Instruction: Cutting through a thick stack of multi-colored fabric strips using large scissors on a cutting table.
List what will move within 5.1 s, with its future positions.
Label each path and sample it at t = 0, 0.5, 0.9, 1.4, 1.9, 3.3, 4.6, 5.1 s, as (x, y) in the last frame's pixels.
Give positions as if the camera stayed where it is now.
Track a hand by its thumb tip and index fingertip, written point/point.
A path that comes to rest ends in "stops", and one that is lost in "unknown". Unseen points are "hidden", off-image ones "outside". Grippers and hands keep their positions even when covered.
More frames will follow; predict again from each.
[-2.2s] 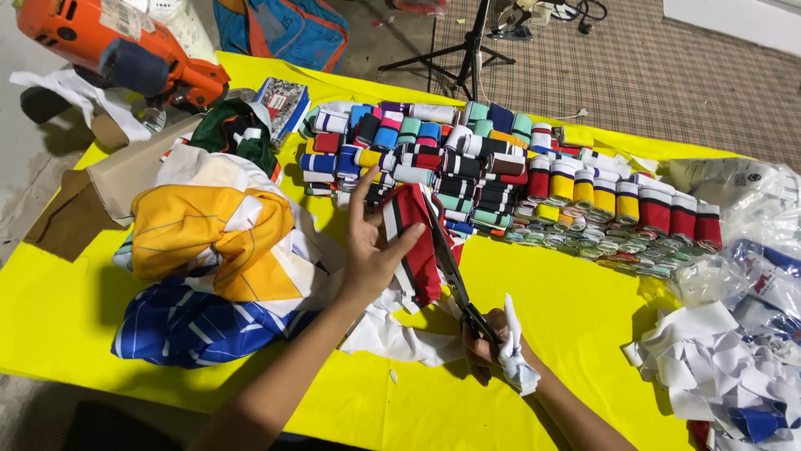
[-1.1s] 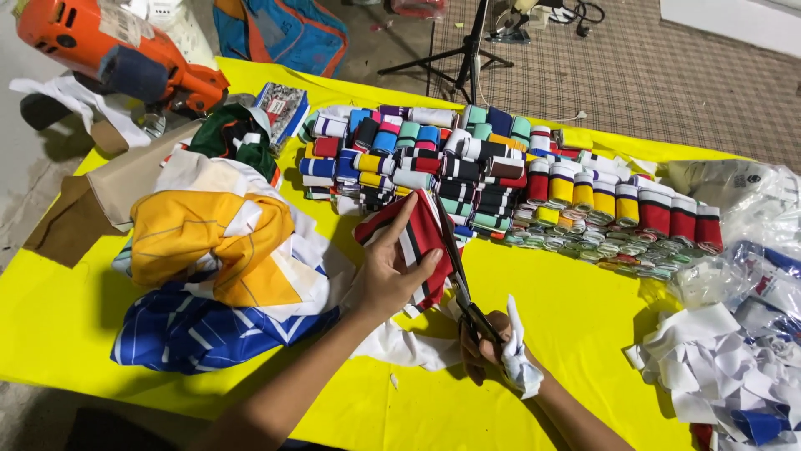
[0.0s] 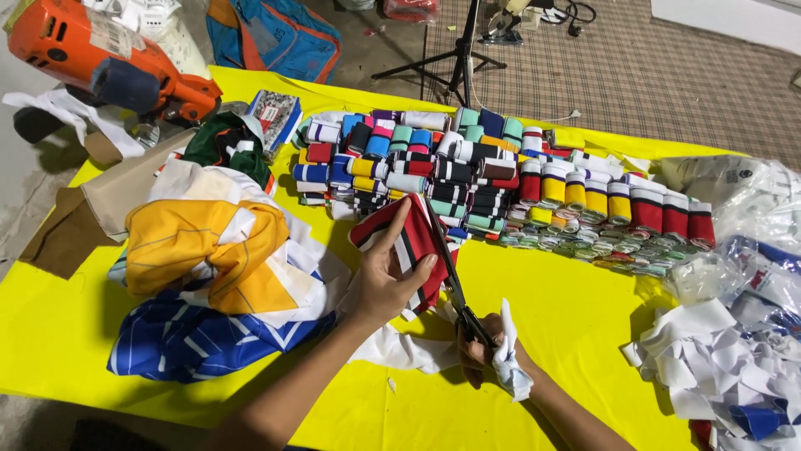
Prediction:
left hand: (433, 261)/(408, 203) (436, 265)/(409, 205) (436, 265)/(410, 205) (435, 264)/(410, 205) (438, 270)/(412, 207) (379, 208)/(368, 169) (390, 215)/(386, 190) (404, 232)/(390, 192)
right hand: (471, 331)/(463, 352) (474, 342)/(469, 356) (472, 334)/(464, 356) (464, 340)/(475, 360) (485, 338)/(482, 356) (463, 339)/(467, 357) (495, 303)/(472, 360) (501, 301)/(490, 367)

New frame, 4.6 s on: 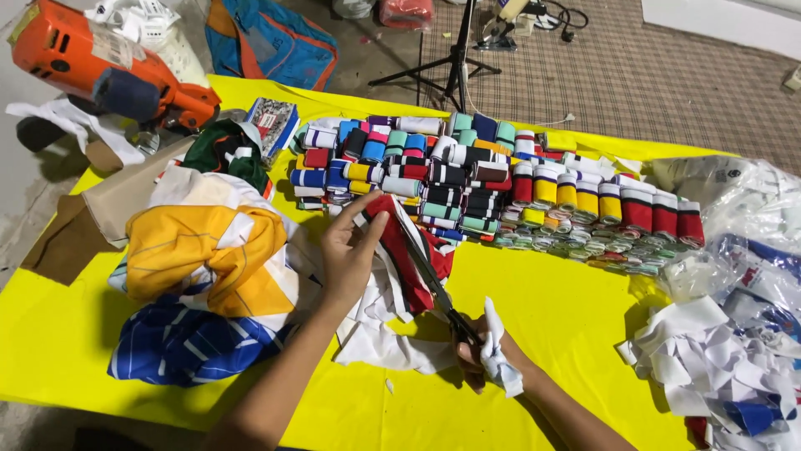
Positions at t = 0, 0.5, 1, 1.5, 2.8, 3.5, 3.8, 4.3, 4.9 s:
left hand: (383, 218)/(380, 194) (398, 234)/(384, 195) (402, 243)/(383, 193) (422, 260)/(395, 198) (428, 270)/(398, 200) (429, 272)/(400, 203) stops
right hand: (488, 303)/(467, 361) (495, 302)/(485, 367) (476, 349)/(467, 361) (500, 301)/(451, 341) (466, 338)/(457, 357) (461, 339)/(460, 358) (458, 344)/(463, 360) (468, 332)/(458, 353) (462, 335)/(467, 355)

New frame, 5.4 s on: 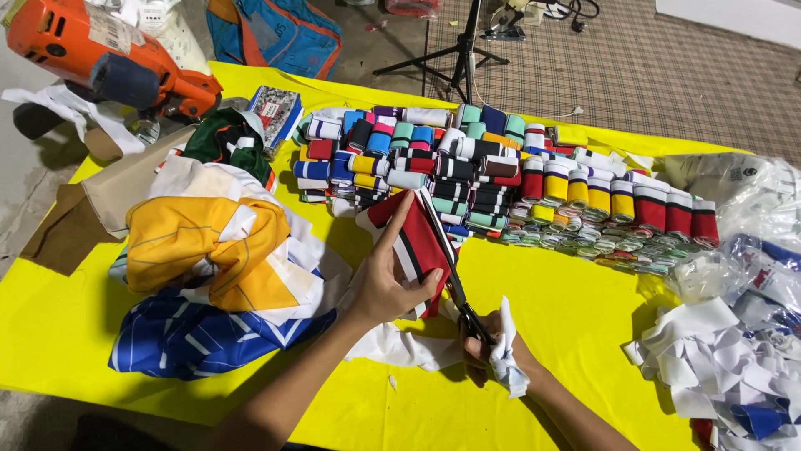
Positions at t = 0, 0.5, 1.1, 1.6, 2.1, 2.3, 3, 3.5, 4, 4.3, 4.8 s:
left hand: (441, 277)/(413, 199) (414, 235)/(375, 178) (428, 253)/(396, 192) (429, 255)/(399, 195) (431, 255)/(399, 192) (432, 255)/(402, 193) (419, 244)/(384, 186) (426, 250)/(402, 191) stops
right hand: (465, 337)/(472, 353) (460, 340)/(477, 359) (472, 346)/(472, 359) (481, 332)/(477, 358) (481, 316)/(464, 353) (460, 341)/(467, 357) (508, 306)/(476, 365) (475, 345)/(467, 355) (478, 340)/(462, 349) (495, 311)/(470, 356) (462, 346)/(462, 356)

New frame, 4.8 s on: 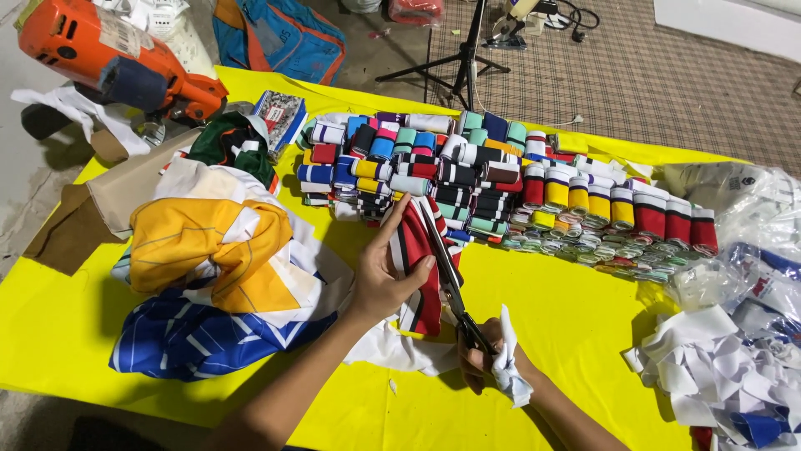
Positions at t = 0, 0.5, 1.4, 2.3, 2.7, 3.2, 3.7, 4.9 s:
large black scissors with cloth-wrapped handle: (459, 312) (459, 311) (450, 309) (467, 259) (480, 261) (468, 273) (478, 263) (499, 267)
red fabric piece with black and white stripes: (418, 266) (417, 264) (412, 260) (440, 281) (437, 268) (436, 274) (423, 262) (439, 270)
left hand: (432, 259)/(407, 197) (432, 257)/(409, 195) (372, 211)/(362, 194) (445, 275)/(434, 245) (432, 251)/(407, 209) (425, 256)/(408, 212) (410, 243)/(380, 197) (456, 304)/(455, 290)
right hand: (464, 350)/(463, 361) (464, 346)/(437, 328) (498, 312)/(473, 364) (454, 319)/(453, 318) (461, 310)/(472, 321) (446, 324)/(461, 328) (454, 314)/(468, 323) (467, 314)/(467, 294)

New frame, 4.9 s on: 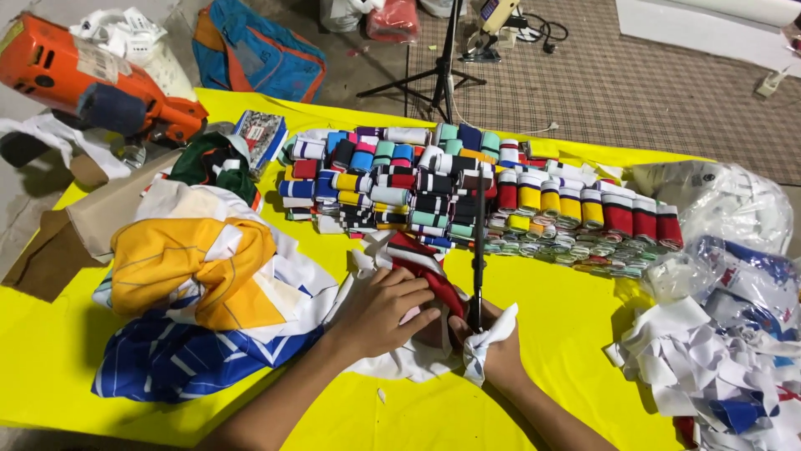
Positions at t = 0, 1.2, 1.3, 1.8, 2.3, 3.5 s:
large black scissors with cloth-wrapped handle: (478, 273) (485, 275) (477, 277) (488, 273) (454, 295) (457, 261)
left hand: (437, 311)/(437, 298) (440, 315)/(442, 261) (430, 296)/(441, 273) (409, 274)/(388, 228) (409, 268)/(388, 230) (422, 290)/(396, 240)
right hand: (449, 321)/(449, 301) (457, 322)/(460, 314) (453, 326)/(459, 333) (529, 300)/(473, 326) (488, 303)/(444, 328) (436, 306)/(443, 312)

